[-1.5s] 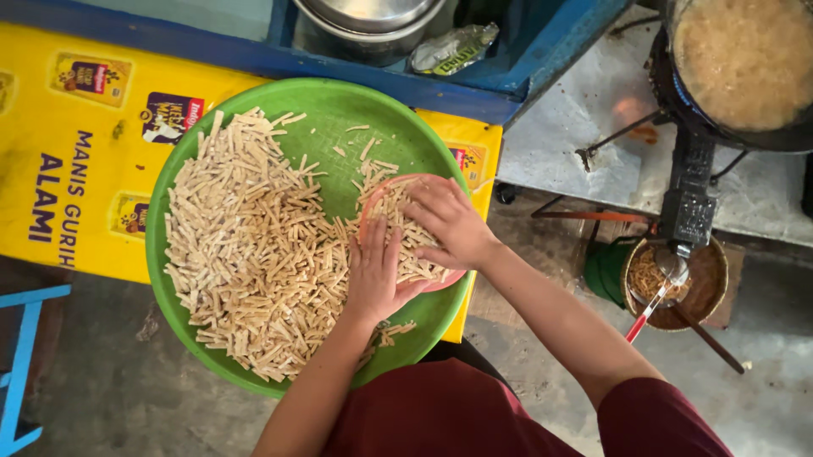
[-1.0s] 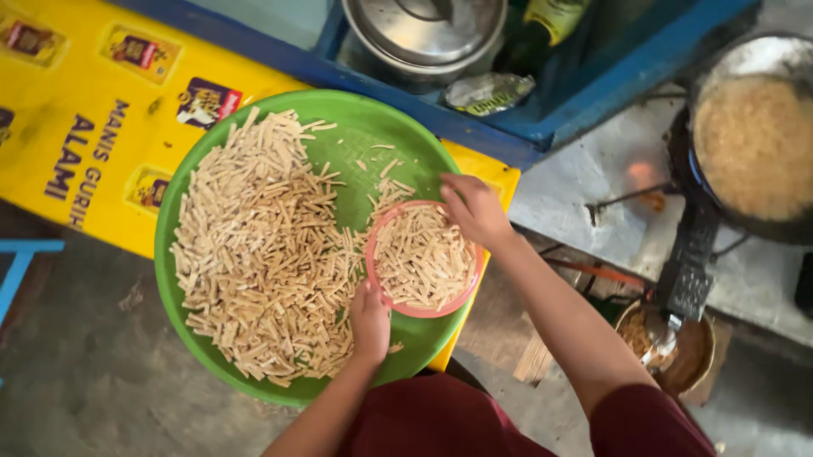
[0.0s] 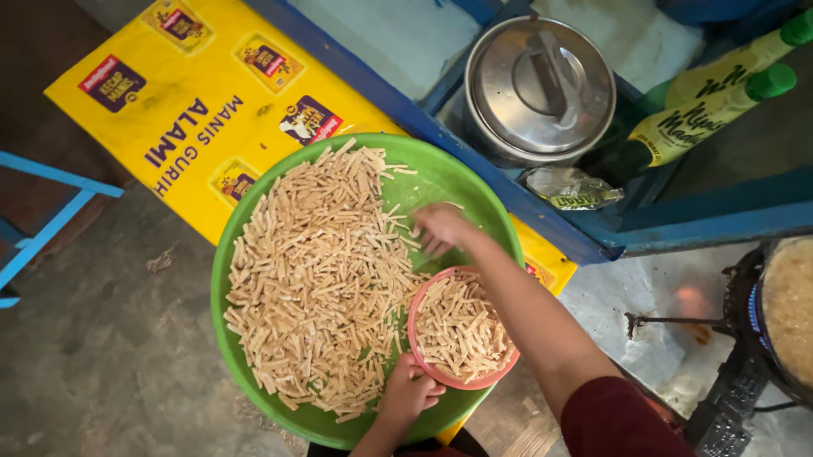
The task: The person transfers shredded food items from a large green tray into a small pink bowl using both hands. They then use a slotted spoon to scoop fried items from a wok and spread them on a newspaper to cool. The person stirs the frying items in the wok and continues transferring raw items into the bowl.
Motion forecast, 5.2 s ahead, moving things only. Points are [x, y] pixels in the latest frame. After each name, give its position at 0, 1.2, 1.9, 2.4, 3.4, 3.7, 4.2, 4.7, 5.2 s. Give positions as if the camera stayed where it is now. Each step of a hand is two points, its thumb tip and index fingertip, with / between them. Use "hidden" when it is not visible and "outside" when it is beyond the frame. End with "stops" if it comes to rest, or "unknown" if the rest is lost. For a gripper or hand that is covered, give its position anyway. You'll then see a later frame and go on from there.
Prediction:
small pink bowl: [464, 328] [461, 342] [492, 358] [470, 296] [473, 319] stops
left hand: [430, 384]/[427, 367] [406, 264]/[410, 240] [452, 260]/[456, 228] [399, 380]/[404, 355] [387, 318]/[381, 310] [418, 302]/[406, 297] [380, 311]/[375, 296] [335, 354]/[337, 341] [334, 354]/[336, 341]
right hand: [421, 215]/[422, 230] [488, 303]/[471, 303] [534, 351]/[502, 330] [503, 338]/[496, 303] [475, 356]/[476, 332] [486, 408]/[483, 380] [404, 378]/[411, 347] [379, 365]/[377, 353] [470, 333]/[471, 321]

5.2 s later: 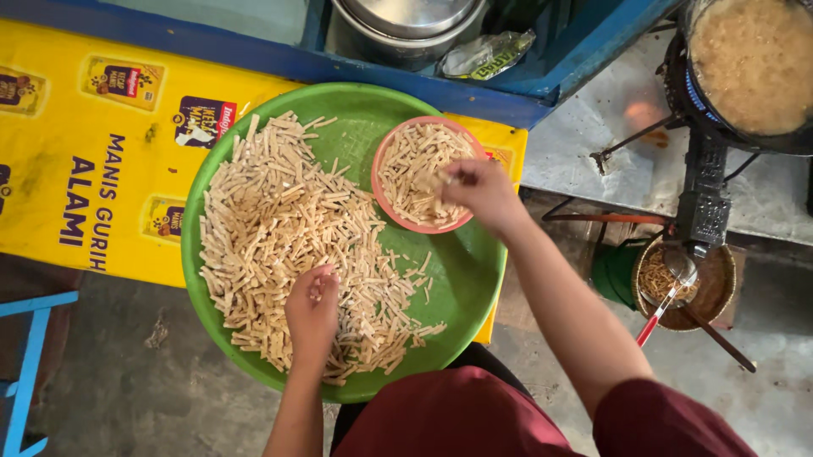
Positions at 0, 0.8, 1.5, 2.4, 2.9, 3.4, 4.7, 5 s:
left hand: [334, 280]/[332, 270] [321, 282]/[319, 270] [324, 281]/[324, 271] [330, 284]/[330, 274] [355, 285]/[351, 275] [356, 281]/[351, 253] [349, 295]/[346, 274] [347, 297]/[346, 276]
right hand: [442, 193]/[439, 183] [432, 167]/[442, 123] [473, 204]/[488, 177] [486, 226]/[485, 231] [442, 221]/[451, 223] [376, 326]/[356, 273] [431, 146]/[412, 137] [433, 173]/[424, 157]

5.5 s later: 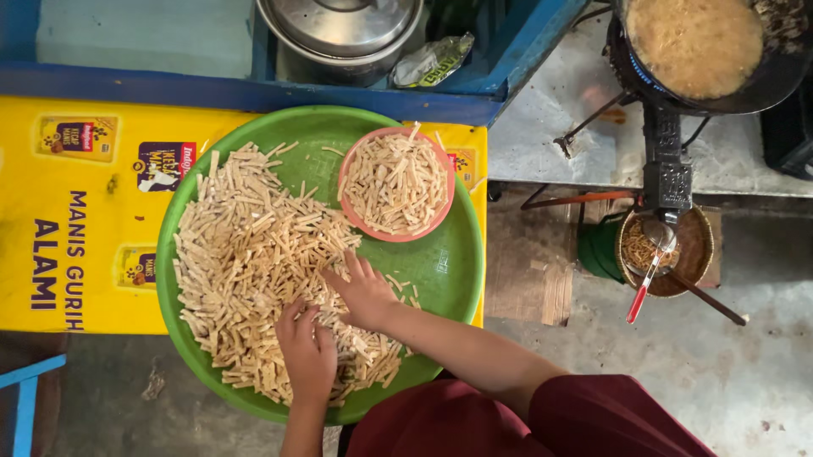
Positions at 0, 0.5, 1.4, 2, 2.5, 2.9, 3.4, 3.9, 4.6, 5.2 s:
small pink bowl: [396, 183] [396, 183] [396, 183] [396, 183] [396, 183] [394, 141] [376, 137] [358, 146] [353, 171] [348, 180]
left hand: [319, 328]/[316, 309] [318, 334]/[313, 315] [307, 339]/[303, 322] [304, 344]/[299, 326] [325, 280]/[317, 262] [368, 156]/[342, 141] [369, 152]/[331, 136] [317, 191]/[312, 180] [313, 213]/[300, 186] [302, 223]/[294, 210]
right hand: [345, 322]/[320, 269] [343, 312]/[330, 269] [347, 286]/[350, 252] [353, 275]/[350, 269] [403, 157]/[398, 146] [405, 140]/[398, 115] [417, 142]/[400, 116] [393, 98]/[371, 71] [371, 127]/[365, 119] [342, 191]/[320, 154]

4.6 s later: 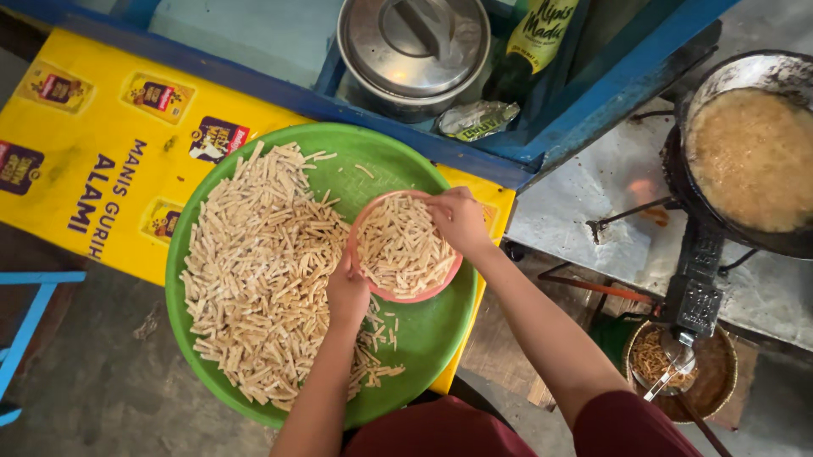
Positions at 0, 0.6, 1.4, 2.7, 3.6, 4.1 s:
large strainer with wooden handle: [671, 378] [671, 378] [671, 378] [671, 378] [674, 368] [637, 353]
small skimmer with red handle: [671, 371] [671, 371] [671, 371] [671, 371] [671, 371] [708, 375]
batch of golden fried sticks: [656, 358] [656, 358] [656, 358] [656, 358] [656, 358] [631, 349]
left hand: [358, 272]/[353, 244] [346, 282]/[341, 267] [531, 382]/[500, 323] [578, 403]/[569, 374] [598, 418]/[585, 390] [592, 404]/[575, 378]
right hand: [433, 209]/[428, 201] [391, 268]/[380, 228] [608, 428]/[639, 393] [631, 424]/[640, 422] outside/[714, 449] [660, 437]/[664, 435]

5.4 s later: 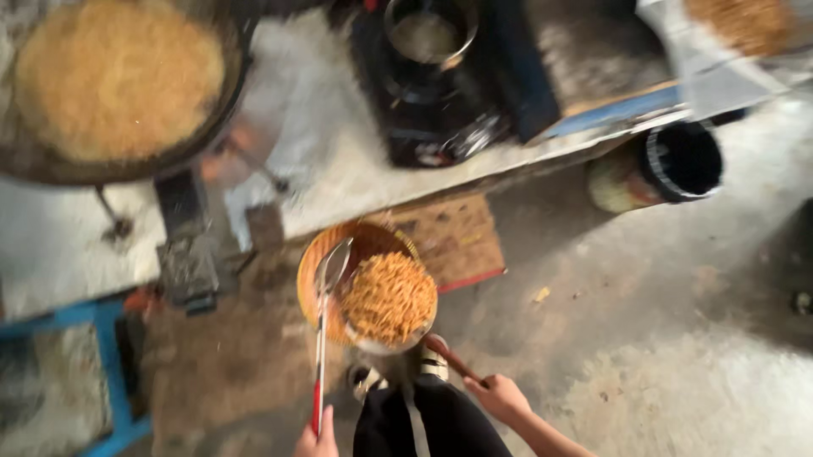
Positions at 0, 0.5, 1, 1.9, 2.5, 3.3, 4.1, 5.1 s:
large strainer with wooden handle: [390, 307] [384, 301] [393, 309] [399, 297] [366, 280] [531, 203] [759, 34] [724, 14]
small skimmer with red handle: [324, 305] [337, 352] [367, 378] [348, 342] [361, 331] [374, 304] stops
batch of golden fried sticks: [389, 298] [386, 292] [392, 302] [392, 290] [360, 274] [575, 184] outside outside
left hand: [330, 399]/[323, 403] [357, 384]/[359, 401] [379, 419]/[398, 434] [390, 392]/[396, 404] [395, 346]/[395, 357] [617, 280]/[559, 297] [757, 97]/[727, 55] [731, 71]/[685, 44]
right hand: [466, 377]/[482, 391] [503, 359]/[525, 369] [518, 356]/[541, 364] [515, 350]/[540, 360] [470, 316]/[492, 323] [740, 239]/[772, 258] outside outside

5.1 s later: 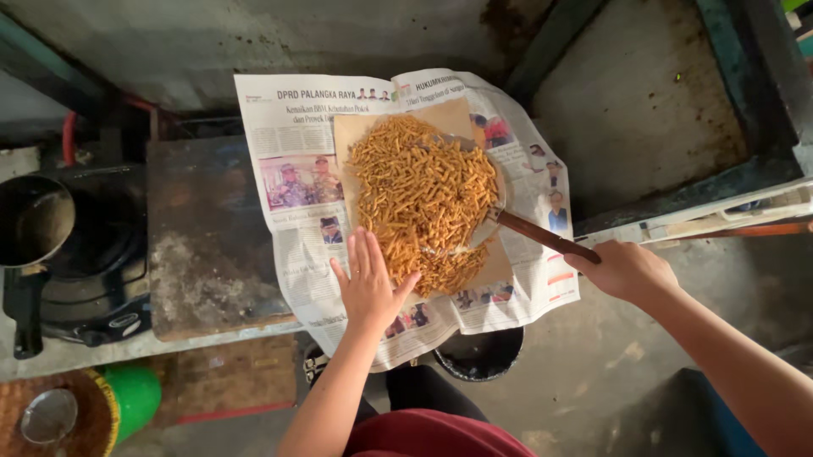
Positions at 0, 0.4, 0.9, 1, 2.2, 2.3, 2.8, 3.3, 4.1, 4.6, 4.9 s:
large strainer with wooden handle: [440, 198] [432, 171] [443, 133] [443, 130] [437, 161] [439, 143] [427, 170] [490, 232] [456, 154] [432, 137] [408, 217]
batch of golden fried sticks: [434, 196] [433, 179] [440, 155] [434, 165] [441, 201] stops
left hand: [418, 275]/[365, 234] [425, 270]/[371, 231] [425, 270]/[373, 234] [424, 270]/[372, 234] [420, 269]/[373, 234] [420, 270]/[373, 235] [423, 274]/[375, 237] [404, 276]/[353, 244] [398, 281]/[352, 249] [383, 279]/[330, 252] [356, 274]/[304, 254]
right hand: [569, 258]/[595, 275] [568, 225]/[595, 239] [567, 199]/[596, 211] [566, 197]/[594, 205] [575, 227]/[606, 235] [570, 210]/[602, 223] [561, 240]/[592, 250] [643, 291]/[675, 307] [600, 211]/[633, 218] [564, 219]/[592, 223] [538, 304]/[545, 272]

